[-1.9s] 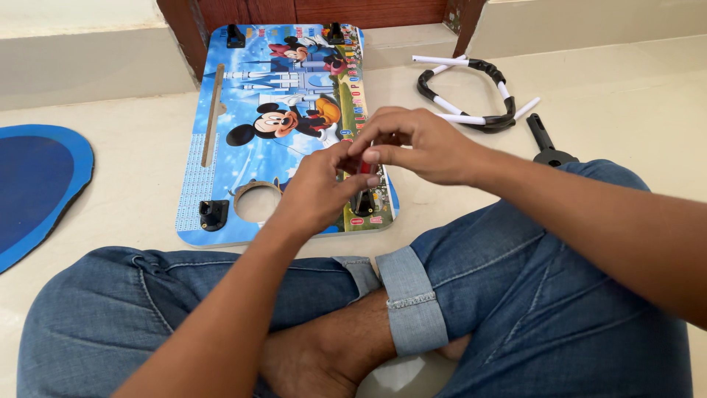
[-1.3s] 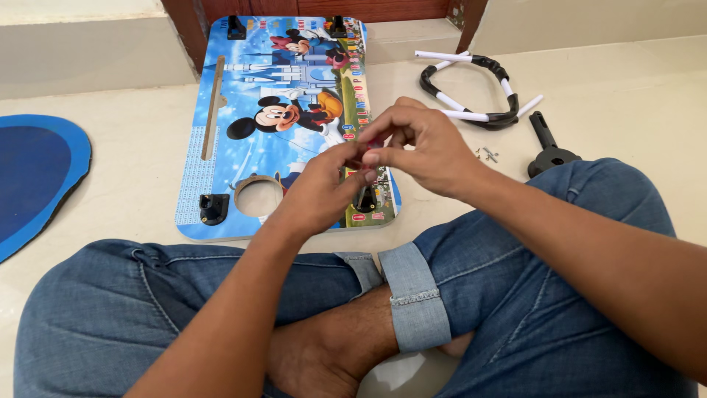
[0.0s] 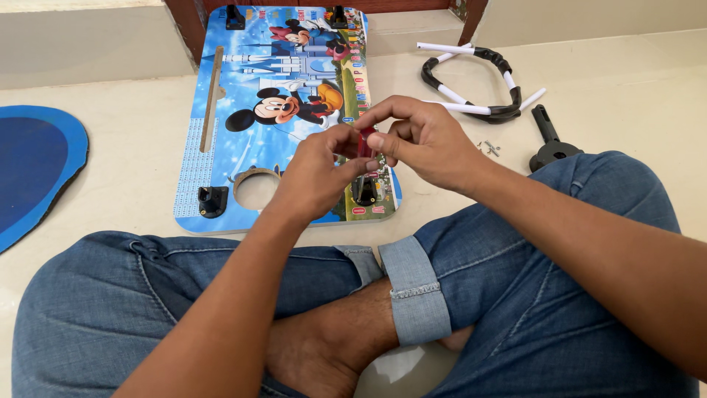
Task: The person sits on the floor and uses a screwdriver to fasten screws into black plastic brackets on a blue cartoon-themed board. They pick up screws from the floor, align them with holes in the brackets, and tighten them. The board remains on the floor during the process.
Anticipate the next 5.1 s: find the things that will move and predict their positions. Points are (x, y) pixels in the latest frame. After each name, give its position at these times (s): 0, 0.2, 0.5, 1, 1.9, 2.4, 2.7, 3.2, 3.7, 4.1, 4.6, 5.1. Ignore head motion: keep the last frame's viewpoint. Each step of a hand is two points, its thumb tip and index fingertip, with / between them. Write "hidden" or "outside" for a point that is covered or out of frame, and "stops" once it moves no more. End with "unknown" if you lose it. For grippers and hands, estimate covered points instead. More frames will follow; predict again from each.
left hand: (373, 165)/(365, 152) (384, 163)/(363, 148) (380, 165)/(374, 144) (387, 160)/(362, 147) (386, 169)/(364, 151) (372, 163)/(373, 136) (382, 157)/(358, 142) (372, 158)/(363, 137) (375, 161)/(372, 141) (385, 172)/(363, 154) (376, 177)/(352, 169) (379, 160)/(369, 144)
right hand: (374, 142)/(361, 126) (368, 148)/(363, 132) (372, 147)/(365, 132) (369, 146)/(360, 132) (367, 152)/(358, 141) (370, 147)/(359, 128) (372, 146)/(361, 122) (377, 133)/(359, 120) (375, 137)/(358, 125) (368, 149)/(353, 135) (375, 146)/(358, 127) (379, 131)/(363, 123)

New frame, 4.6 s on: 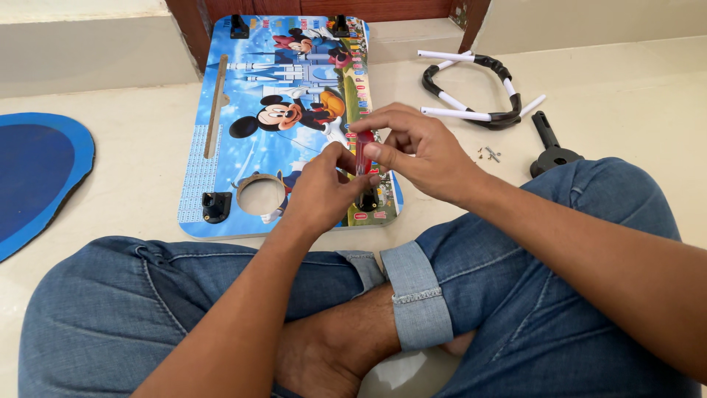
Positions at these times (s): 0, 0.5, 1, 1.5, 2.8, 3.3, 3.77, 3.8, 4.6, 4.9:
red-handled screwdriver: (363, 159) (366, 154) (366, 151) (369, 151) (367, 155) (369, 153) (372, 151) (372, 151) (373, 148) (370, 155)
left hand: (375, 181)/(351, 173) (377, 164)/(368, 148) (371, 157)/(371, 140) (379, 157)/(370, 136) (380, 168)/(362, 149) (379, 167)/(362, 150) (348, 190)/(351, 190) (347, 189)/(352, 193) (337, 191)/(346, 191) (329, 175)/(338, 176)
right hand: (373, 151)/(356, 132) (377, 136)/(361, 127) (378, 132)/(366, 121) (377, 134)/(365, 127) (370, 146)/(361, 131) (371, 146)/(363, 117) (381, 131)/(365, 118) (381, 132)/(365, 118) (380, 129)/(367, 115) (376, 138)/(364, 124)

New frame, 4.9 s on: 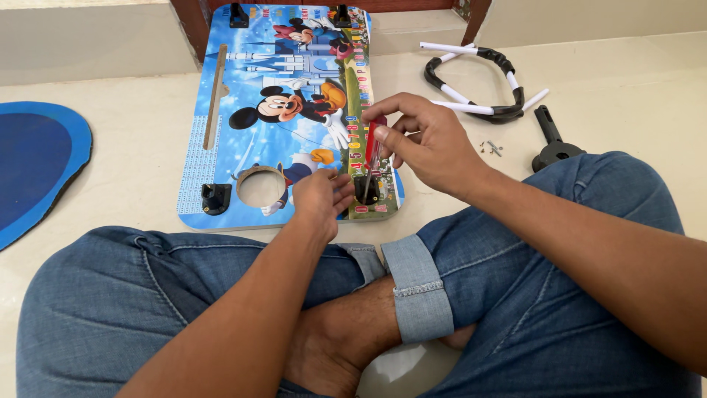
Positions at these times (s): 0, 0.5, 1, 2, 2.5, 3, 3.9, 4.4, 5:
red-handled screwdriver: (373, 150) (379, 142) (306, 122) (292, 122) (293, 128) (288, 128) (278, 131) stops
small metal screw: hidden hidden hidden hidden hidden hidden (386, 127) (426, 109) (460, 150)
left hand: (330, 171)/(339, 172) (380, 173)/(379, 162) (328, 149)/(331, 145) (316, 143)/(319, 141) (305, 140)/(318, 145) (299, 141)/(315, 146) (286, 147)/(304, 150) stops
right hand: (380, 133)/(367, 119) (384, 116)/(378, 102) (374, 227)/(369, 231) (373, 241)/(375, 240) (371, 241)/(375, 241) (362, 243)/(364, 238) (397, 109)/(384, 110) (427, 101)/(428, 104) (462, 146)/(462, 147)

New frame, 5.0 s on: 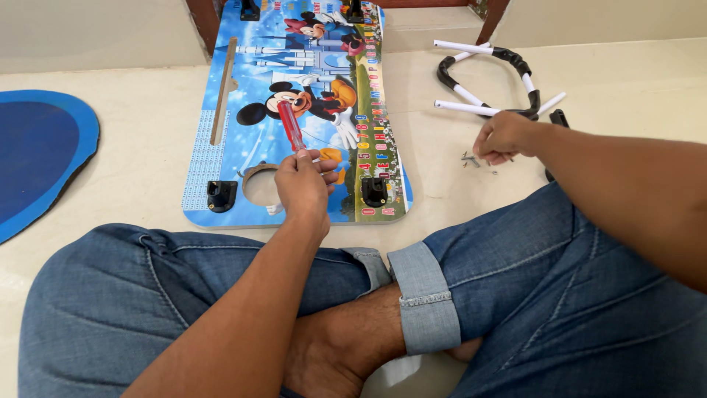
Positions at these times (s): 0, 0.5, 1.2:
red-handled screwdriver: (293, 132) (291, 131) (362, 137)
left hand: (302, 152)/(319, 156) (301, 151)/(317, 154) (345, 144)/(363, 168)
right hand: (480, 152)/(480, 153) (473, 169)/(481, 169) (403, 162)/(400, 143)

